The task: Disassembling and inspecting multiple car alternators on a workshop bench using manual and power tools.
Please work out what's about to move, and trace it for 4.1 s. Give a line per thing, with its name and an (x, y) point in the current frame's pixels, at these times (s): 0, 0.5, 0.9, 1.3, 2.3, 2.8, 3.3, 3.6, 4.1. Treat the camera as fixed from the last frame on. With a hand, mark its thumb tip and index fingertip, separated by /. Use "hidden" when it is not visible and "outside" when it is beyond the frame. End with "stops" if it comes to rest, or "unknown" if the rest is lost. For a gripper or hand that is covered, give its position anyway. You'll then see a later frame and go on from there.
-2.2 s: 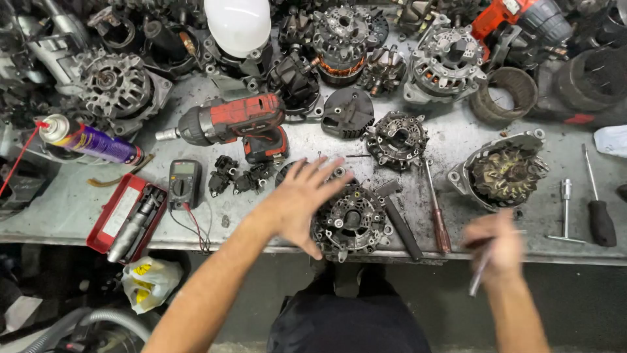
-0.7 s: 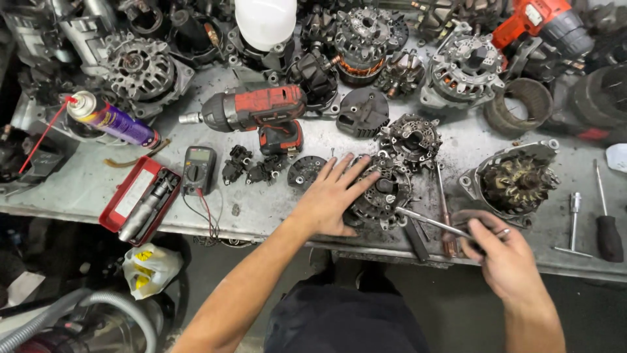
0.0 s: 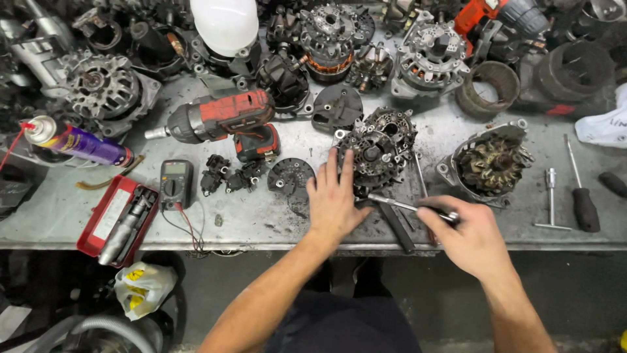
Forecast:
steel T-handle socket wrench: (416, 208) hidden hidden hidden (367, 168) (365, 185) (372, 180) (375, 177) (366, 172)
alternator rear housing with stator: (372, 159) (364, 170) (355, 163) (359, 167) (357, 169) (357, 147) (365, 154) (369, 154) (363, 152)
left hand: (371, 208)/(349, 149) (350, 214)/(368, 141) (387, 210)/(357, 145) (373, 218)/(365, 146) (339, 218)/(365, 149) (361, 197)/(374, 180) (365, 195)/(365, 181) (361, 190)/(363, 182) (353, 191)/(355, 181)
right hand: (421, 215)/(420, 208) (368, 180)/(378, 162) (395, 172)/(393, 146) (397, 190)/(396, 183) (390, 180)/(383, 156) (361, 200)/(384, 152) (361, 186)/(366, 159) (366, 185)/(369, 157) (359, 187)/(363, 161)

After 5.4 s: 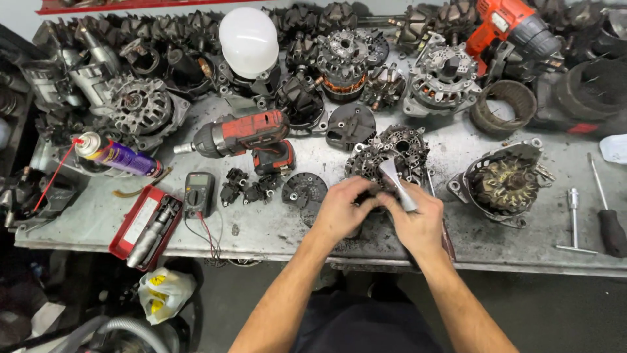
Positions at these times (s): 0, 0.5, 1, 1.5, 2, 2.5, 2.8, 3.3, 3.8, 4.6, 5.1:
steel T-handle socket wrench: (397, 185) (376, 179) (376, 191) (394, 187) (401, 189) (457, 217) (502, 258) (558, 241) (527, 229) stops
alternator rear housing with stator: (373, 169) (373, 167) (377, 167) (375, 168) (376, 171) (373, 173) (365, 180) (370, 181) (347, 175) (347, 175) (361, 172)
long black-handled screwdriver: (607, 213) (607, 213) (607, 213) (607, 213) (607, 213) (607, 213) (607, 213) (607, 213) (607, 213) (476, 226) (399, 233)
left hand: (378, 203)/(377, 191) (382, 206)/(383, 191) (384, 207)/(387, 174) (374, 207)/(391, 187) (382, 210)/(375, 193) (362, 216)/(354, 200) (357, 216)/(354, 209) (385, 210)/(383, 201) (445, 158)/(441, 151) (345, 205)/(300, 169) (327, 164)/(314, 171)
right hand: (375, 195)/(384, 185) (374, 192)/(379, 180) (377, 193)/(384, 166) (379, 193)/(383, 165) (367, 192)/(377, 165) (448, 193)/(408, 178) (488, 241)/(468, 259) (547, 259)/(556, 243) (539, 238)/(557, 227) unknown

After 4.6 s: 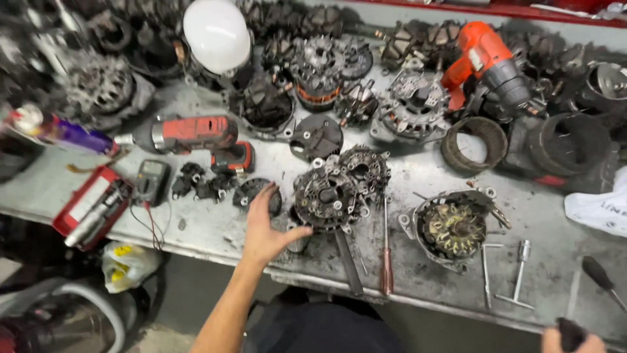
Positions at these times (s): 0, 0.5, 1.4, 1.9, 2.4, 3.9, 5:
alternator rear housing with stator: (327, 197) (344, 193) (318, 220) (310, 217) (308, 232) (314, 226) (310, 207)
long black-handled screwdriver: (449, 278) (363, 270) (399, 257) (383, 299) (351, 326) (325, 342) (351, 344)
dark-handled hammer: (347, 259) (347, 259) (410, 235) (402, 243) stops
left hand: (314, 233)/(275, 187) (304, 186)/(294, 187) (274, 215)/(281, 212) (262, 207)/(266, 208) (268, 206)/(271, 194) (270, 211)/(280, 218) (259, 209)/(270, 225)

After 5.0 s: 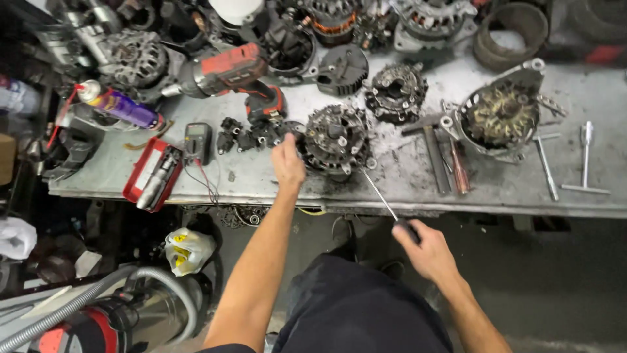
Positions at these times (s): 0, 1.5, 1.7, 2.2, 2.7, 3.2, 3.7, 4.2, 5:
long black-handled screwdriver: (394, 215) (362, 217) (355, 213) (394, 218) (383, 213) (389, 206) (402, 208) (391, 204) (383, 202)
left hand: (290, 135)/(302, 153) (297, 131)/(304, 126) (298, 128)/(308, 124) (321, 92)/(322, 100) (321, 88)/(322, 98) (319, 91)/(321, 102) (326, 95)/(328, 99) (325, 91)/(328, 100) (322, 89)/(326, 100)
right hand: (398, 230)/(402, 231) (352, 229)/(359, 244) (346, 227)/(350, 243) (394, 247)/(399, 240) (378, 231)/(385, 238) (379, 223)/(390, 239) (402, 233)/(420, 244) (384, 222)/(389, 237) (377, 216)/(380, 228)

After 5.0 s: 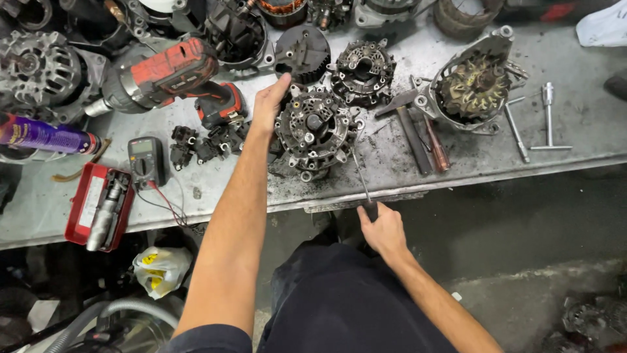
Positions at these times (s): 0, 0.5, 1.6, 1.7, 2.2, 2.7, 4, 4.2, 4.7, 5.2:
alternator rear housing with stator: (315, 127) (324, 126) (331, 136) (330, 139) (333, 138) (338, 137) (328, 125) (332, 127) (343, 103) (377, 102)
long black-handled screwdriver: (366, 192) (377, 198) (386, 187) (388, 189) (390, 185) (499, 211) hidden hidden hidden hidden
left hand: (285, 76)/(291, 87) (282, 85)/(297, 100) (293, 143)/(290, 137) (291, 144)/(286, 137) (296, 142)/(292, 123) (299, 98)/(300, 87) (277, 128)/(281, 107) (297, 137)/(294, 103) (299, 122)/(304, 71) (314, 93)/(328, 74)
right hand: (362, 208)/(368, 219) (369, 215)/(382, 227) (375, 216)/(386, 212) (375, 219)/(387, 213) (372, 219)/(381, 225) (474, 223)/(471, 226) (339, 177)/(360, 101) (341, 174)/(357, 96) (354, 165)/(365, 69) (395, 172)/(425, 67)

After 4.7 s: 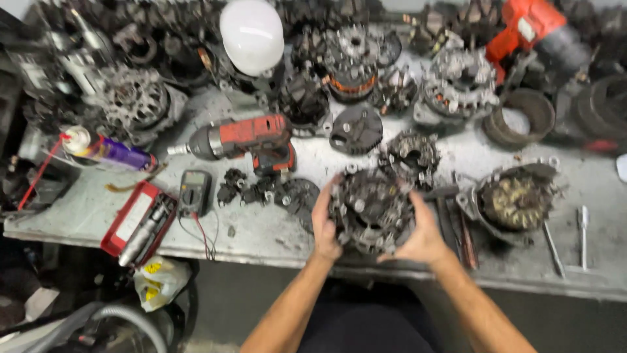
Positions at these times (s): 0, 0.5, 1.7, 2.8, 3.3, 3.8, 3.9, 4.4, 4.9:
alternator rear housing with stator: (371, 211) (404, 222) (494, 303) outside outside outside outside outside (615, 336)
left hand: (331, 225)/(342, 176) (352, 210)/(363, 187) (469, 333)/(474, 240) outside outside outside outside outside outside
right hand: (371, 266)/(395, 183) (410, 288)/(449, 199) (458, 346)/(524, 279) outside outside outside outside outside outside

